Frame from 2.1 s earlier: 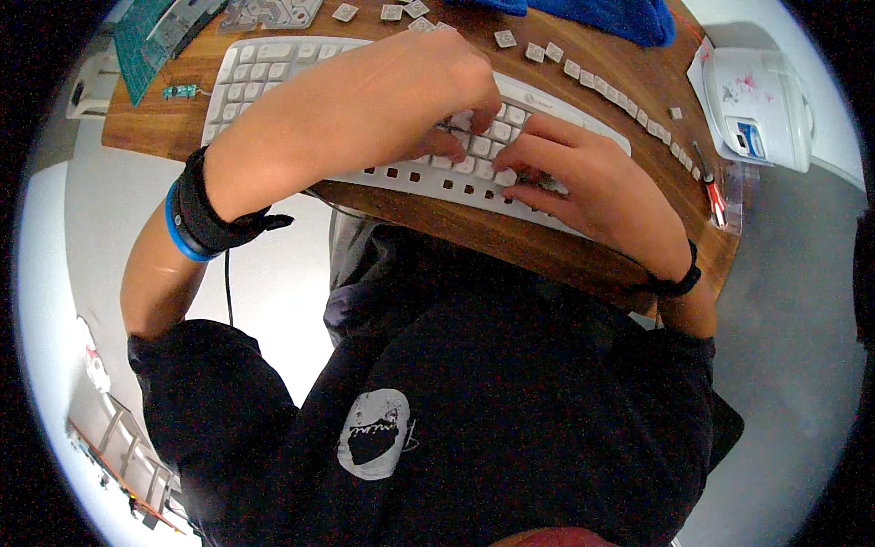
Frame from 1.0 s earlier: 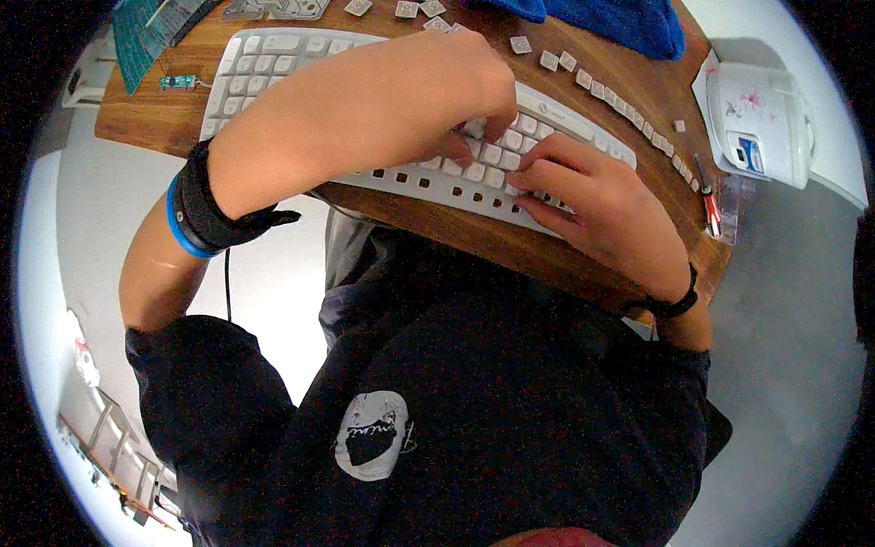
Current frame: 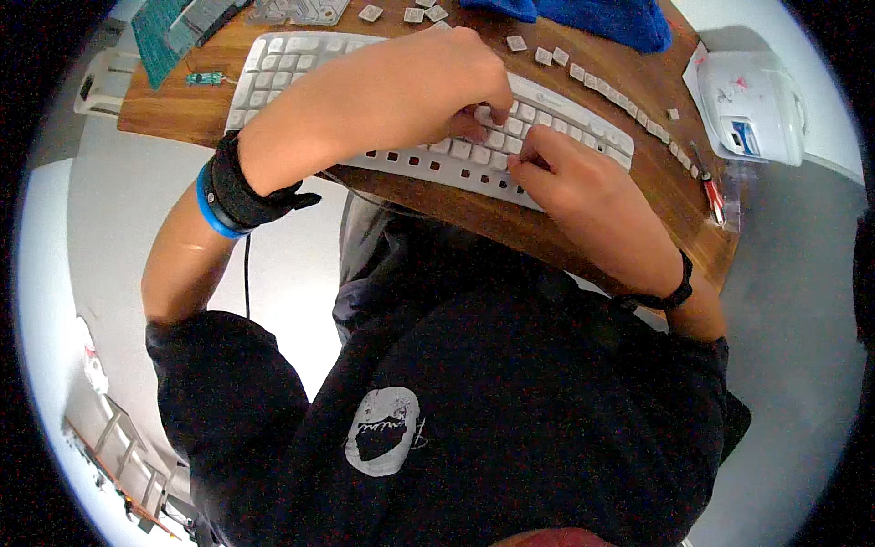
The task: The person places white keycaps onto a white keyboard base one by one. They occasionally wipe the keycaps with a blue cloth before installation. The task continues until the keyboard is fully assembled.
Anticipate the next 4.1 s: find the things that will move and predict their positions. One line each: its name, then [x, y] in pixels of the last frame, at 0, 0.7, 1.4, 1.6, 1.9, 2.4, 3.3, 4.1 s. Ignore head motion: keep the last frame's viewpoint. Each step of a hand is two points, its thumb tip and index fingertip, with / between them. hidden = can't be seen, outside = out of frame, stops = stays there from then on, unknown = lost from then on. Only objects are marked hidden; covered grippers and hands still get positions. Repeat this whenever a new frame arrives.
left hand: [457, 119]/[492, 105] [509, 146]/[577, 91] [473, 160]/[500, 133] [473, 148]/[512, 108] [475, 152]/[516, 107] [495, 160]/[524, 130] [476, 154]/[516, 118] [489, 139]/[539, 101]
right hand: [531, 182]/[523, 169] [538, 165]/[535, 135] [542, 186]/[543, 162] [530, 184]/[539, 166] [536, 180]/[538, 167] [547, 177]/[548, 153] [531, 179]/[539, 156] [538, 178]/[531, 151]

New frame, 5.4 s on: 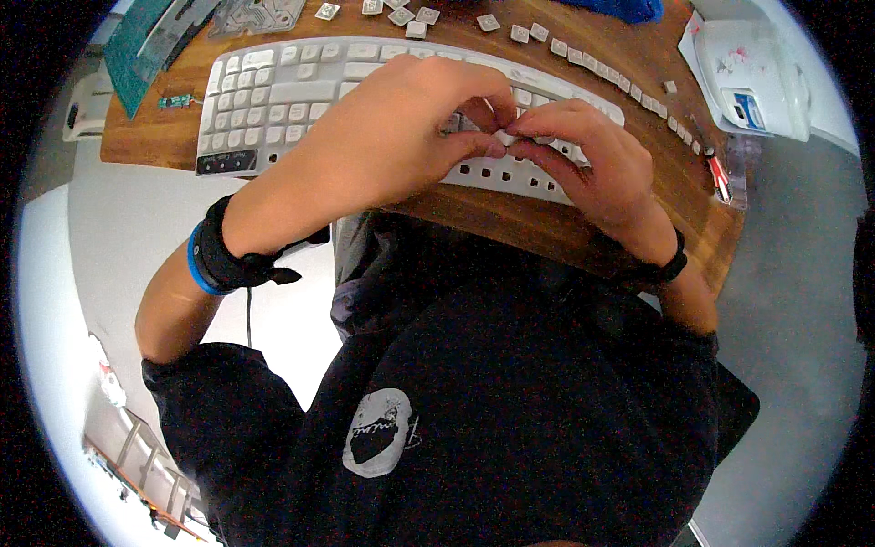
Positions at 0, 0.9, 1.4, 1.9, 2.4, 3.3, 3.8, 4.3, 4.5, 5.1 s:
white keycap: [505, 137] [522, 141] [512, 152] [509, 153] [504, 153] stops
white keycap: hidden hidden hidden hidden hidden [490, 133] [525, 131] [527, 150] [520, 155] [519, 159]
left hand: [499, 152]/[500, 121] [437, 113]/[452, 83] [439, 111]/[456, 87] [430, 115]/[458, 91] [438, 112]/[462, 89] [455, 134]/[476, 115] [467, 153]/[483, 125] [466, 156]/[479, 131] [465, 159]/[476, 132] [462, 156]/[473, 135]
right hand: [518, 154]/[518, 126] [529, 158]/[511, 126] [524, 169]/[515, 139] [521, 170]/[513, 146] [521, 165]/[516, 150] [516, 168]/[513, 114] [526, 155]/[523, 115] [535, 170]/[535, 143] [536, 177]/[534, 149] [531, 178]/[534, 158]

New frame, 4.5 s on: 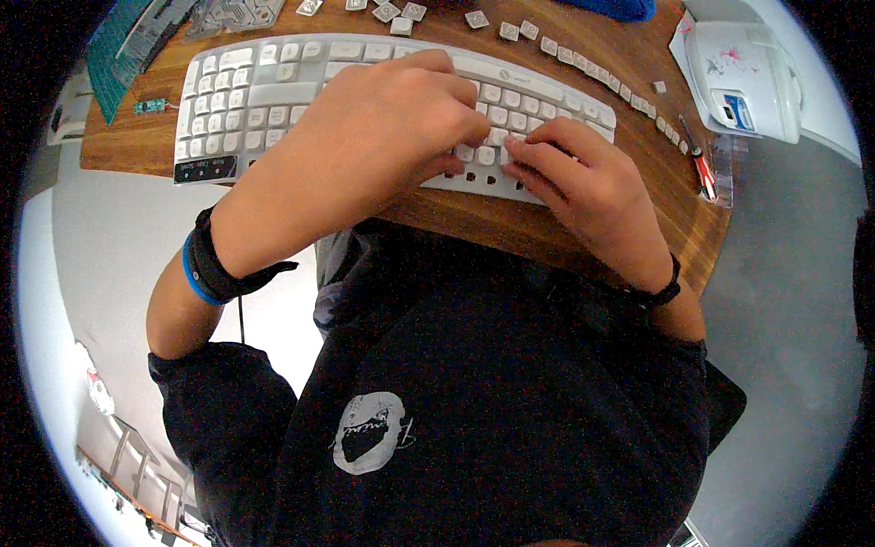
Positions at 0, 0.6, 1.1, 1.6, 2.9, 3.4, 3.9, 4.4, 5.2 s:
white keycap: [660, 86] [660, 86] [660, 86] [660, 86] [663, 58] [659, 24] outside outside [560, 155]
blue cloth: [608, 8] [608, 8] [608, 8] [608, 8] outside outside outside outside outside
left hand: [449, 159]/[461, 132] [446, 157]/[457, 135] [444, 152]/[451, 137] [441, 152]/[451, 140] outside outside outside outside [446, 26]/[498, 4]
right hand: [522, 177]/[519, 149] [516, 178]/[519, 158] [519, 179]/[516, 161] [529, 161]/[524, 145] [654, 68]/[658, 50] [648, 30]/[651, 17] outside outside [562, 168]/[565, 147]

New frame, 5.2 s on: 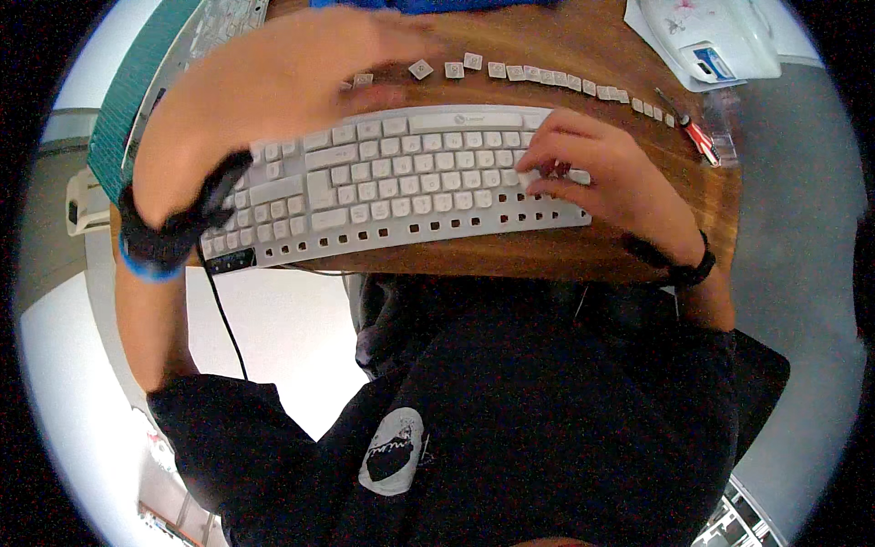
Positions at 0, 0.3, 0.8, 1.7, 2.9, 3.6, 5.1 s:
white keycap: [528, 176] [518, 195] [525, 201] [526, 197] [522, 200] stops
left hand: [388, 89]/[429, 50] [386, 207]/[437, 163] [380, 214]/[412, 178] [392, 203]/[410, 174] [392, 199]/[419, 159] [396, 199]/[423, 154] [403, 200]/[425, 148]
right hand: [538, 187]/[534, 166] [524, 209]/[523, 186] [533, 213]/[534, 189] [536, 211]/[542, 190] [536, 214]/[529, 192] [532, 215]/[539, 185] [520, 210]/[537, 182]

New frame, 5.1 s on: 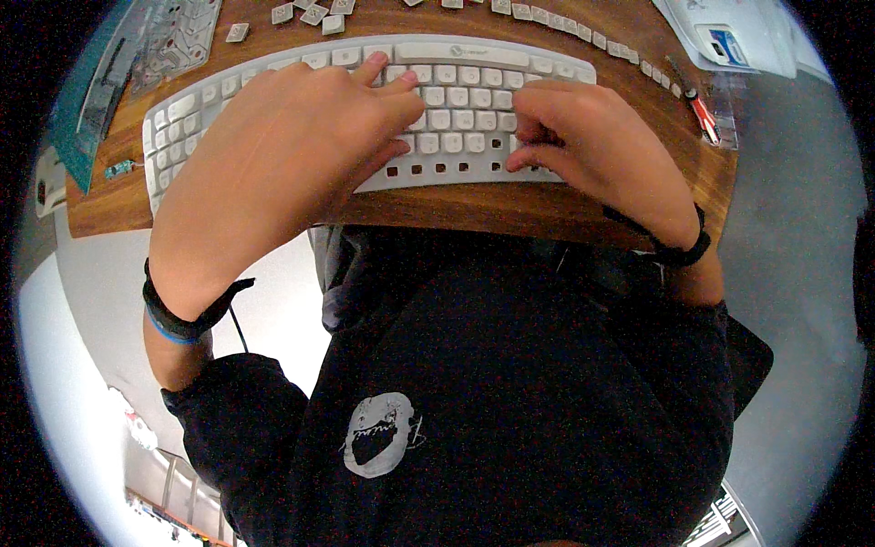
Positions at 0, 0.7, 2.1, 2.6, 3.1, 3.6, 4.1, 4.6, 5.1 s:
white keycap: [655, 75] [655, 75] [655, 75] [655, 75] [655, 75] [655, 75] [655, 75] [656, 49] [664, 38]
white keycap: [503, 5] [503, 5] [503, 5] [503, 5] [503, 5] [503, 5] [503, 5] [503, 5] outside
left hand: [382, 144]/[412, 85] [382, 138]/[411, 86] [243, 24]/outside [270, 6]/outside outside outside outside outside outside
right hand: [515, 160]/[537, 132] [517, 157]/[538, 128] [548, 108]/[562, 92] [651, 67]/[654, 45] [660, 64]/[655, 42] [660, 65]/[655, 39] [655, 85]/[651, 43] [657, 55]/[655, 43] [665, 40]/[658, 30]

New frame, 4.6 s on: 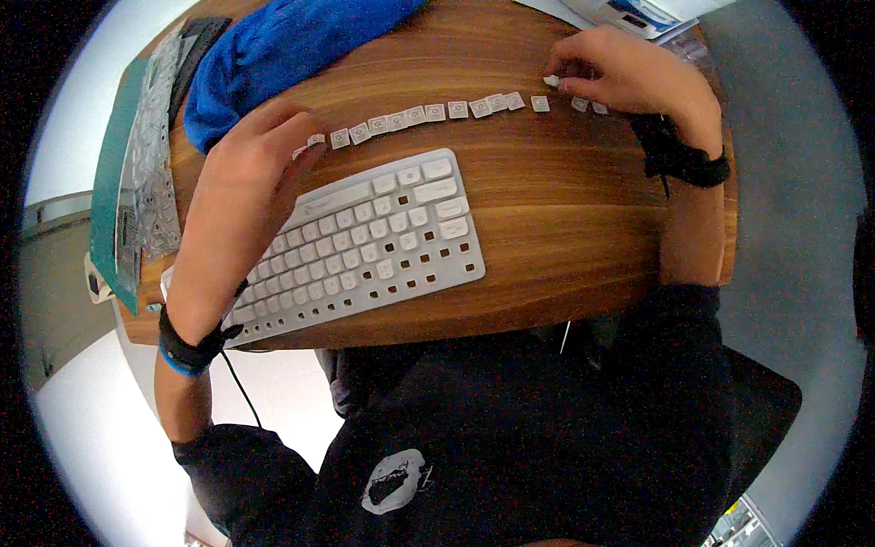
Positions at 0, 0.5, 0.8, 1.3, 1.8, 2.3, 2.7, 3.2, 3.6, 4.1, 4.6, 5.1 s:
white keycap: [552, 82] [553, 65] [557, 58] [537, 55] stops
white keycap: [580, 104] [580, 104] [580, 104] [580, 104] [583, 88] [582, 85] [580, 82] [578, 78] [578, 78] [578, 78] [578, 78] hidden
white keycap: [599, 108] [599, 108] [599, 108] [599, 108] [599, 108] [599, 108] [599, 108] [599, 97] [598, 99] [597, 95] [597, 94] [561, 104]
white keycap: [340, 138] [340, 134] [344, 128] [350, 118] [357, 109] hidden hidden hidden hidden hidden [377, 120] [377, 120]
white keycap: [379, 126] [379, 126] [379, 126] [379, 126] [379, 126] [386, 112] [406, 111] stops
left hand: [311, 146]/[314, 128] [341, 143]/[351, 118] [343, 140]/[355, 114] [345, 134]/[351, 115] [332, 113]/[337, 103] [370, 117]/[374, 97] [393, 121]/[390, 107] [387, 118]/[388, 97] [382, 119]/[384, 96] [382, 117]/[379, 100] [376, 120]/[373, 107] [361, 130]/[363, 109]
right hand: [568, 85]/[562, 71] [567, 63]/[561, 54] [571, 62]/[567, 58] [572, 50]/[570, 44] [586, 85]/[583, 68] [578, 87]/[573, 70] [575, 85]/[571, 67] [609, 103]/[611, 77] [609, 95]/[600, 75] [601, 64]/[596, 47] [609, 98]/[610, 70] [575, 106]/[553, 85]

